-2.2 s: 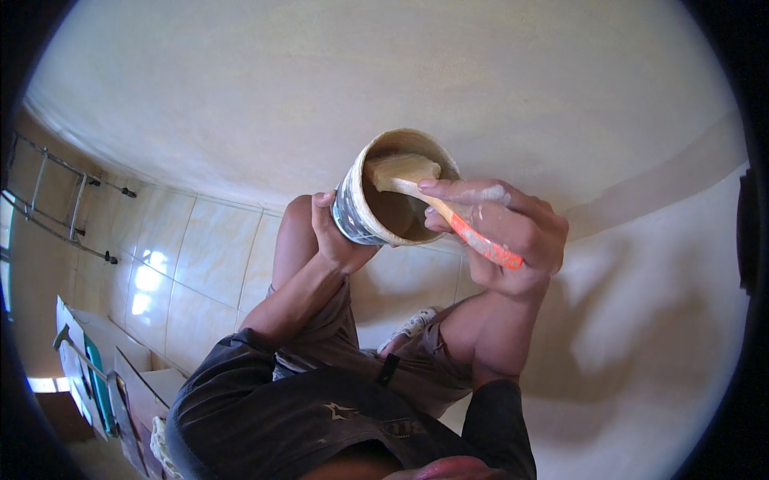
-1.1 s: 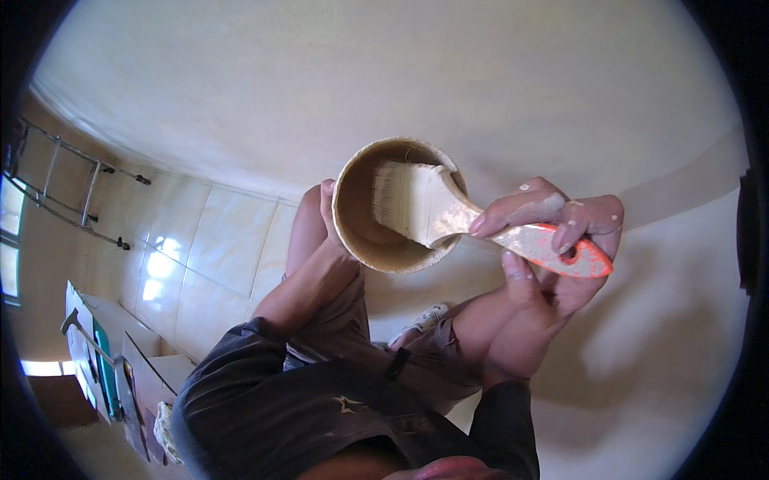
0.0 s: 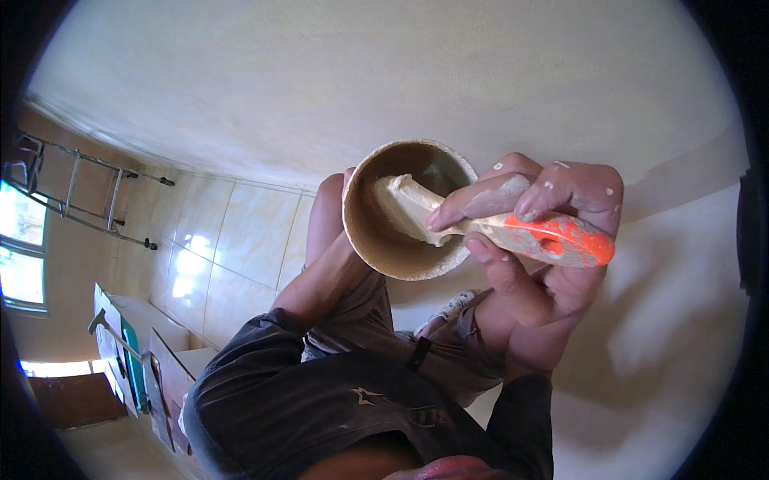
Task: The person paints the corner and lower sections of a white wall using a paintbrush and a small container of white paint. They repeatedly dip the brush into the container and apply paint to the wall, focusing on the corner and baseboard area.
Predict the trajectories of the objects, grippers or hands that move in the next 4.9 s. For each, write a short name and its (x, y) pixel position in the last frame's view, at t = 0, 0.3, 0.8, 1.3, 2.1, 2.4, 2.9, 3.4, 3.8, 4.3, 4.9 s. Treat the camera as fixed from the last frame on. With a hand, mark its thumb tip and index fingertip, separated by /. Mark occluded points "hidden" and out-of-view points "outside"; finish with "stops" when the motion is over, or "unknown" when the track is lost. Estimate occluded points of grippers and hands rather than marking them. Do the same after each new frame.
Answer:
small paint bucket: (411, 210) (415, 210) (414, 206) (420, 208) (416, 189) (415, 183) (398, 150) (416, 162) (410, 150) (400, 146) (407, 162)
orange-handled paintbrush: (463, 222) (461, 219) (421, 231) (483, 183) (426, 220) (407, 221) (436, 191) (450, 208) (430, 182) (486, 148) (501, 165)
right hand: (472, 234)/(532, 201) (476, 233)/(499, 209) (426, 249)/(416, 222) (514, 180)/(531, 102) (421, 261)/(436, 274) (420, 282)/(413, 291) (480, 248)/(489, 244) (498, 214)/(497, 210) (448, 213)/(454, 208) (541, 167)/(574, 151) (565, 178)/(588, 166)

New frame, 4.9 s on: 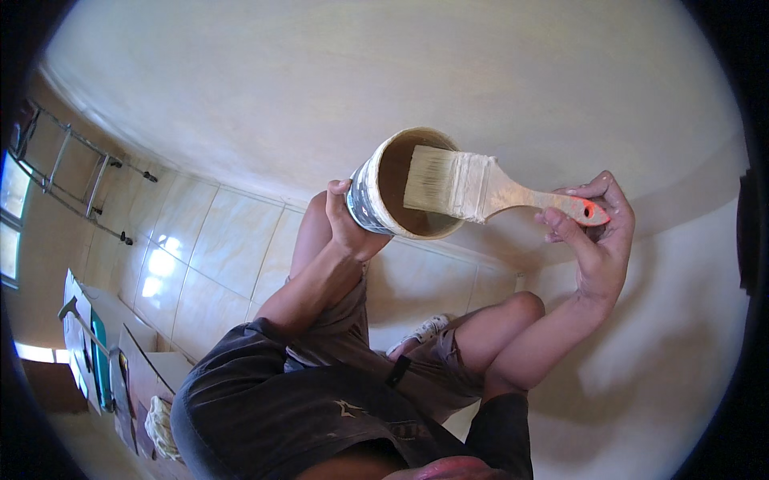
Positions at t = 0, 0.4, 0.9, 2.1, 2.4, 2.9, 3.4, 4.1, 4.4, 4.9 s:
small paint bucket: (405, 185) (401, 178) (434, 177) (476, 174) (464, 185) (466, 172) (471, 169) (470, 158) (462, 159) (460, 152)
orange-handled paintbrush: (499, 194) (493, 202) (527, 197) (722, 172) hidden hidden (725, 195) (627, 244) (617, 225) (562, 256)
left hand: (342, 177)/(394, 158) (340, 166)/(398, 156) (392, 163)/(432, 165) (440, 150)/(485, 167) (427, 155)/(472, 174) (433, 143)/(484, 165) (440, 143)/(492, 164) stops
right hand: (555, 210)/(576, 200) (511, 227)/(504, 211) (535, 229)/(534, 219) (712, 196)/(724, 178) unknown

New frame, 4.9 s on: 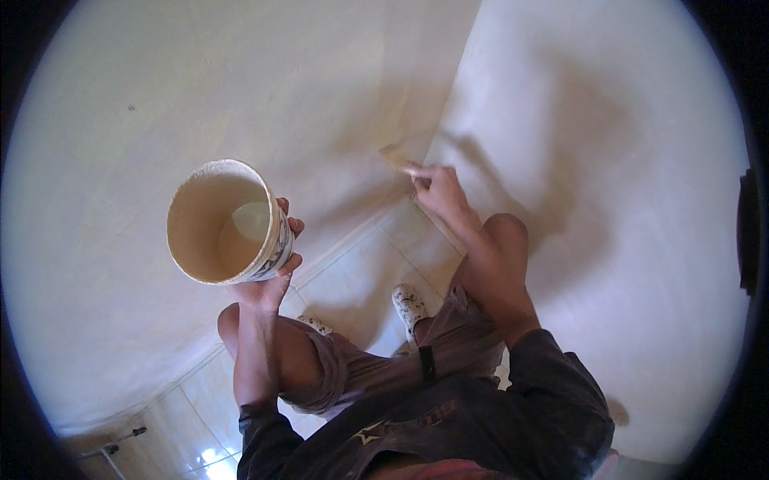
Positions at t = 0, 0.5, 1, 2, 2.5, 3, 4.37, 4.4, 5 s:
small paint bucket: (229, 223) (227, 229) (227, 228) (229, 228) (228, 225) (221, 235) (219, 235) (218, 236) (218, 229)
orange-handled paintbrush: (406, 166) (441, 52) (397, 195) (391, 188) (437, 37) (410, 132) (385, 181) (383, 190) (376, 151)
right hand: (417, 182)/(409, 169) (451, 86)/(446, 62) (405, 204)/(398, 193) (398, 198)/(395, 189) (437, 42)/(438, 27) (419, 143)/(411, 153) (385, 184)/(390, 193) (385, 195)/(391, 204) (379, 162)/(381, 173)

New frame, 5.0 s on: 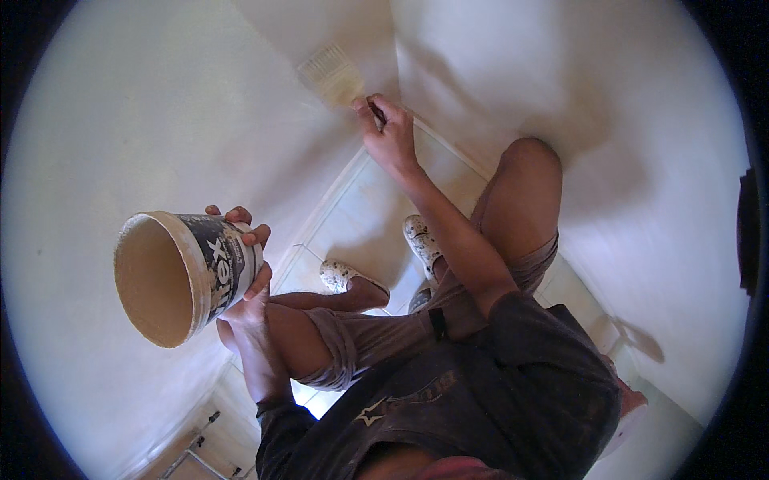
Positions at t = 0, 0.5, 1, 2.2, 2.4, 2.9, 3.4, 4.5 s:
small paint bucket: (186, 274) (183, 273) (182, 277) (178, 299) (176, 309) (175, 313) (177, 333) (175, 329)
orange-handled paintbrush: (348, 91) (387, 151) (371, 127) (387, 157) (368, 136) (371, 145) (362, 131) (341, 126)
left hand: (183, 265)/(215, 208) (181, 260)/(209, 204) (175, 267)/(214, 200) (173, 287)/(199, 223) (171, 296)/(194, 229) (170, 300)/(194, 225) (172, 321)/(189, 242) (169, 325)/(191, 245)
right hand: (355, 104)/(362, 113) (388, 155)/(395, 160) (374, 137)/(380, 148) (387, 159)/(396, 166) (369, 141)/(379, 148) (372, 152)/(381, 160) (364, 137)/(377, 150) (347, 135)/(358, 137)

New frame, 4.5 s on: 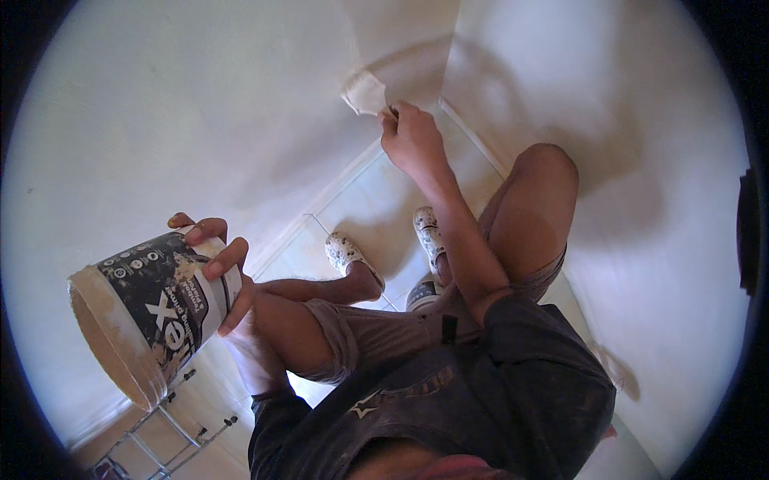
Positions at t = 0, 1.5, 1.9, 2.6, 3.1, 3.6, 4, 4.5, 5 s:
small paint bucket: (154, 310) (156, 307) (223, 213) (327, 171) (393, 143) (371, 155) (343, 164) (352, 163) (387, 147)
orange-handled paintbrush: (375, 102) (383, 123) (311, 104) (432, 32) (506, 80) (474, 88) (460, 67) (500, 64) (524, 65)
left hand: (149, 301)/(179, 219) (151, 295)/(177, 223) (201, 237)/(252, 185) outside/(156, 445) outside outside outside outside outside
right hand: (380, 114)/(391, 118) (391, 127)/(409, 139) (307, 254)/(296, 141) (333, 234)/(367, 84) (399, 183)/(437, 81) (371, 198)/(401, 91) (353, 216)/(378, 72) (356, 223)/(417, 51) (408, 185)/(449, 75)

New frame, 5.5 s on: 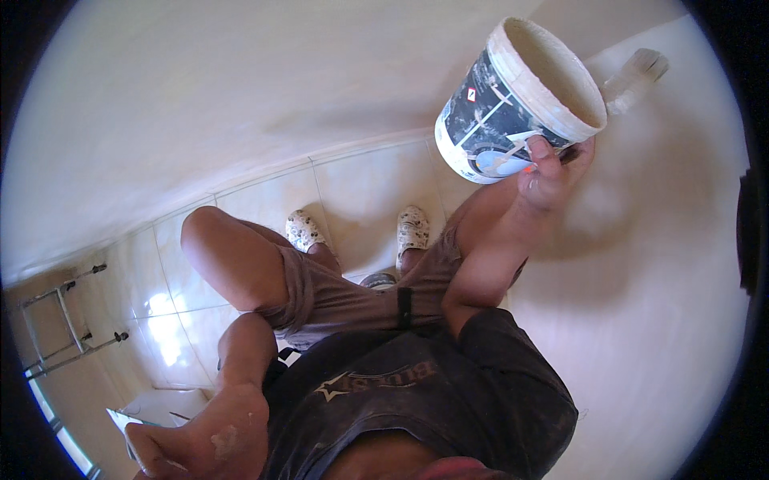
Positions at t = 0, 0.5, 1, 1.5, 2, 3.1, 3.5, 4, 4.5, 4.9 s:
small paint bucket: (517, 103) (509, 101) (508, 103) (508, 106) (505, 111) (311, 117) (322, 130) (324, 131) (321, 123) (321, 118)
orange-handled paintbrush: (618, 96) (610, 91) (612, 90) (613, 94) (609, 100) (462, 21) (383, 185) (312, 161) (312, 134) (349, 104)
right hand: (524, 135)/(571, 86) (513, 140)/(559, 79) (515, 143)/(561, 81) (515, 151)/(559, 78) (500, 161)/(550, 81) (454, 96)/(427, 47) (470, 213)/(484, 170) (382, 172)/(381, 173) (351, 119)/(361, 121) (415, 101)/(427, 77)

